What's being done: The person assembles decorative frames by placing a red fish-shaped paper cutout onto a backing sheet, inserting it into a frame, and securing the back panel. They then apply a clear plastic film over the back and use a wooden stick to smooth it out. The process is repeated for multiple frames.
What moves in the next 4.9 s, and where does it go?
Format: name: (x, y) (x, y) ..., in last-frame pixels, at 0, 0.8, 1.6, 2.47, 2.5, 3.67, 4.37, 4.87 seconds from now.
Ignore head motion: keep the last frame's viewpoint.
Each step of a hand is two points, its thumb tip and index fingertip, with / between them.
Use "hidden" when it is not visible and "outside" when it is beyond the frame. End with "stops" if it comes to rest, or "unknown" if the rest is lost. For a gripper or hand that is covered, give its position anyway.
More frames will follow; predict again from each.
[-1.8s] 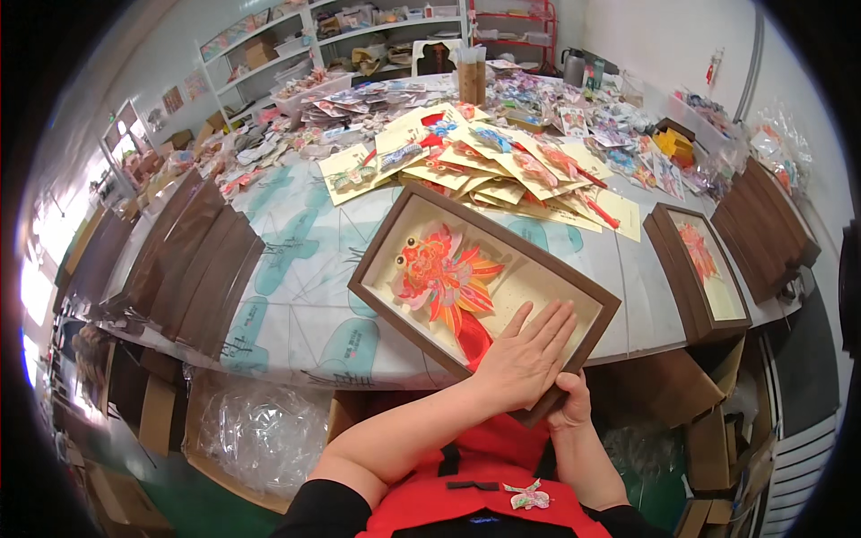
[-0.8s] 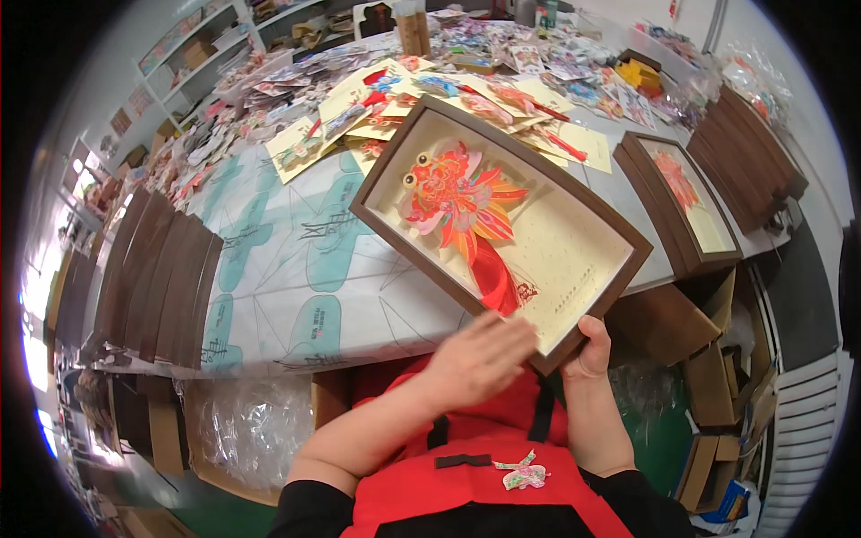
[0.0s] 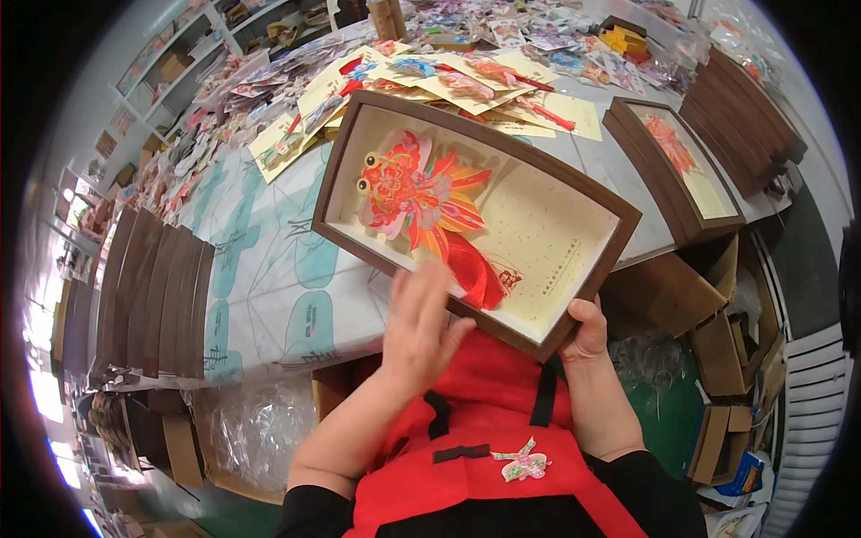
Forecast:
brown frame with red paper fish: (474, 222) (450, 230) (452, 238) (692, 152) (697, 152) (685, 145) stops
empty brown frame with black back: (108, 289) (108, 289) (108, 289) (108, 289) (108, 289) (108, 289) (108, 308) (144, 263)
clear plastic film: hidden hidden hidden hidden hidden (102, 298) (104, 308) (143, 263)
left hand: (462, 313)/(454, 286) (507, 373)/(523, 346) (524, 320)/(531, 263) (328, 350)/(339, 334) (324, 351)/(336, 334) (194, 362)/(170, 359) (131, 327)/(111, 309) (91, 351)/(70, 364)
right hand: (572, 304)/(555, 260) (557, 307)/(535, 263) (551, 311)/(535, 265) (736, 217)/(726, 205) (744, 213)/(735, 201) (724, 246)/(718, 253) (679, 269)/(673, 271) (619, 251)/(616, 248)

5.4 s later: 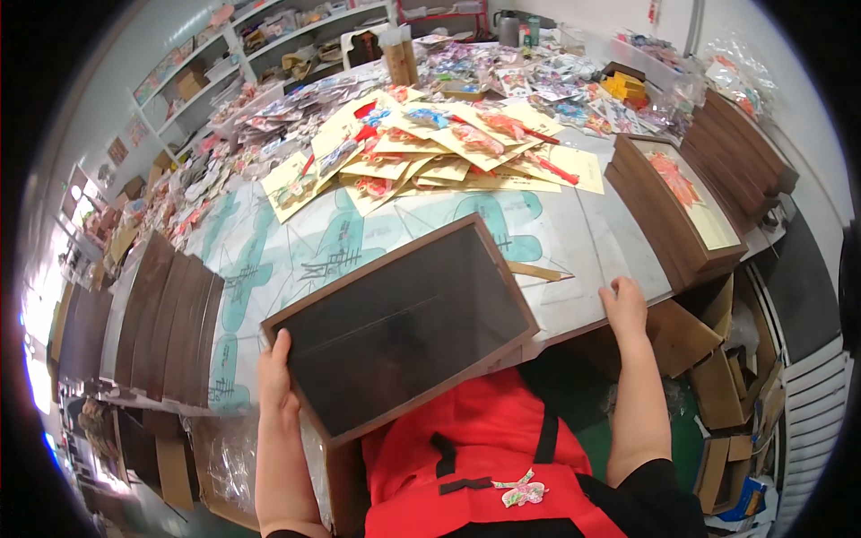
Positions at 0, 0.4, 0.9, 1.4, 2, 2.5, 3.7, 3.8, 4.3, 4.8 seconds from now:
empty brown frame with black back: (401, 327) (425, 318) (419, 317) stops
long thin brown rod: (600, 324) (600, 324) (600, 324) (600, 324) (626, 205) (487, 282) (516, 304) (554, 283) (623, 261) (605, 321)
clear plastic film: (401, 327) (426, 317) stops
left hand: (282, 329)/(295, 329) (321, 328)/(313, 318) (362, 366)/(347, 338) (363, 365)/(349, 340) stops
right hand: (608, 289)/(616, 285) (625, 287)/(630, 291) (627, 294)/(632, 297) (565, 271)/(571, 260) (609, 235)/(600, 238) (410, 361)/(407, 369) (433, 361)/(432, 362) (455, 349)/(454, 352) (530, 312)/(527, 320) (597, 273)/(600, 260)

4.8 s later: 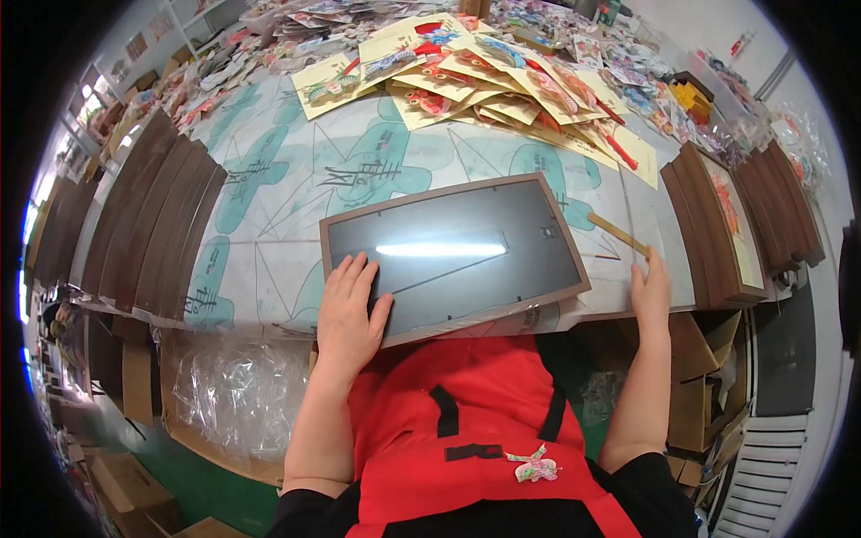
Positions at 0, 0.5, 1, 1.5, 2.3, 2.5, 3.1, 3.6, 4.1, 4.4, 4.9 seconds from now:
empty brown frame with black back: (455, 258) (455, 258) (455, 258) (455, 258) (441, 254) stops
clear plastic film: (455, 258) (452, 270) (457, 255) (463, 251) (406, 241) (403, 246) (316, 245) (296, 304) (315, 310) (309, 316) (366, 340)
left hand: (384, 297)/(372, 264) (387, 299)/(380, 267) (475, 303)/(480, 269) (478, 303)/(487, 269) (217, 305)/(217, 287) (299, 275)/(274, 255) (236, 221)/(245, 212) (254, 325)/(241, 317) (377, 355)/(363, 330) (357, 361)/(346, 357) (391, 350)/(380, 323)
right hand: (637, 263)/(642, 252) (501, 315)/(503, 284) (500, 313)/(501, 280) (555, 248)/(559, 238) (563, 242)/(550, 219) (564, 239)/(551, 218) (565, 241)/(553, 221) (567, 236)/(555, 220) (566, 236)/(554, 220) (566, 238)/(554, 222) (504, 281)/(510, 244)

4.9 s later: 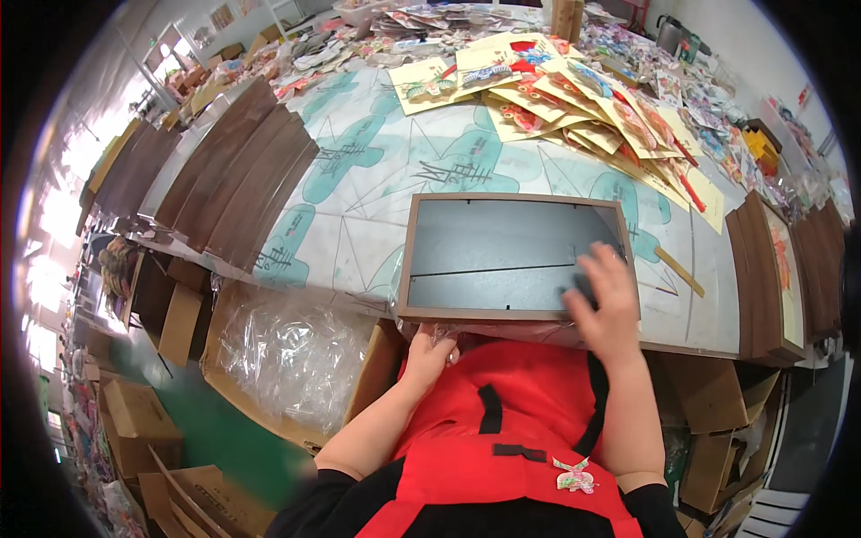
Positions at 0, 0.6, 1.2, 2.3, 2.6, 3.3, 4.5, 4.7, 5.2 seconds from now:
empty brown frame with black back: (517, 257) (662, 152) (711, 178) (501, 257) (491, 258) (535, 259) stops
flat wooden stick: (679, 272) (679, 272) (679, 272) (679, 272) (679, 272) (675, 271) (545, 299) (545, 298) (603, 290)
clear plastic film: (430, 327) (642, 189) (536, 248) (310, 300) (288, 316) stops
left hand: (454, 340)/(448, 313) (627, 233)/(656, 223) (475, 310)/(479, 308) (336, 342)/(328, 330) (323, 308)/(316, 292) (413, 267)/(416, 246) (516, 322)/(517, 290) (517, 321)/(516, 297) (522, 321)/(523, 292)
right hand: (574, 292)/(585, 259) (661, 263)/(695, 211) (732, 226)/(746, 212) (502, 310)/(496, 297) (481, 321)/(475, 305) (682, 278)/(686, 273) (551, 298)/(569, 300) (551, 302)/(569, 302) (608, 292)/(623, 300)

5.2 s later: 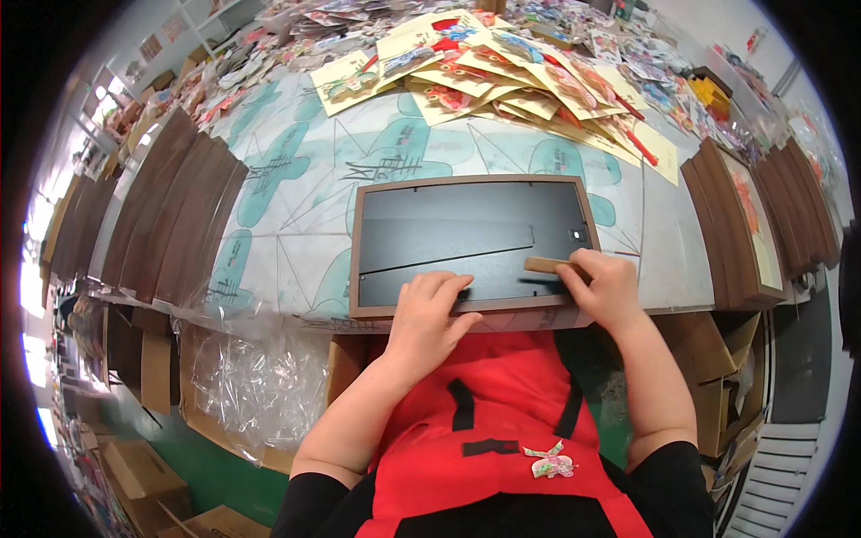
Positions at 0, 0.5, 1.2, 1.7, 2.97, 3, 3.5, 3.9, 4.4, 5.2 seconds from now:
flat wooden stick: (556, 266) (565, 284) (580, 268) (386, 285) (420, 204) (421, 204) (421, 200) (540, 206) (543, 200) (441, 214)
left hand: (473, 315)/(468, 284) (533, 309)/(533, 283) (510, 301)/(510, 271) (363, 283)/(356, 259) (373, 241)/(361, 216) stops
right hand: (561, 267)/(579, 273) (563, 282)/(582, 284) (600, 282)/(586, 265) (427, 281)/(406, 275) (458, 220)/(439, 201) (458, 221)/(438, 202) (447, 205)/(435, 194) (557, 224)/(548, 205) (560, 216)/(550, 199) (466, 230)/(453, 214)

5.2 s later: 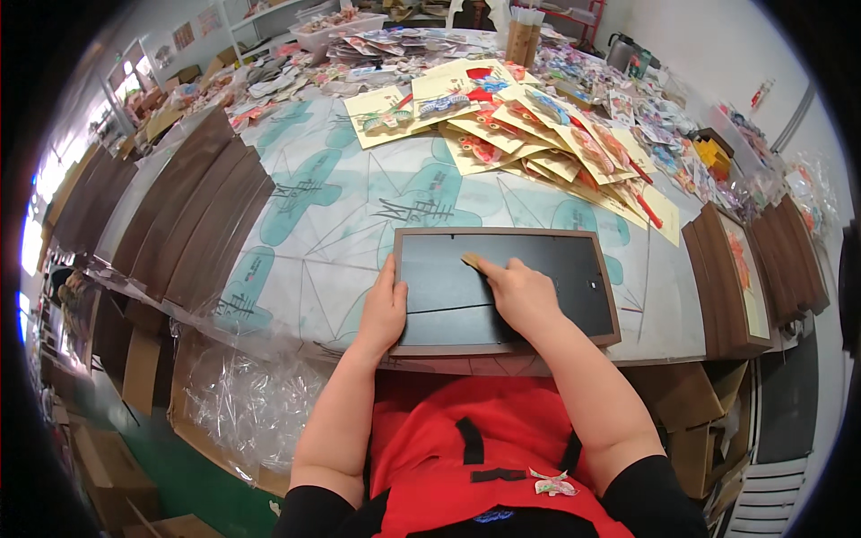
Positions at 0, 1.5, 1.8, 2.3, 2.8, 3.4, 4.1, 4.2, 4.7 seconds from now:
empty brown frame with black back: (502, 289) (539, 317) (548, 330) (549, 330) (550, 330) (552, 329) (515, 316) stops
flat wooden stick: (482, 265) (582, 260) (548, 244) (548, 236) (530, 265) (520, 267) (609, 274) (607, 275) (621, 297)
left hand: (401, 284)/(391, 255) (467, 351)/(455, 336) (502, 298)/(483, 261) (504, 301)/(489, 262) unknown
right hand: (494, 280)/(483, 264) (589, 281)/(586, 260) (556, 261)/(546, 240) (555, 250)/(543, 231) (543, 280)/(530, 265) (534, 288)/(522, 270) (607, 277)/(610, 265) (598, 275)/(602, 264) (566, 265)/(569, 269)

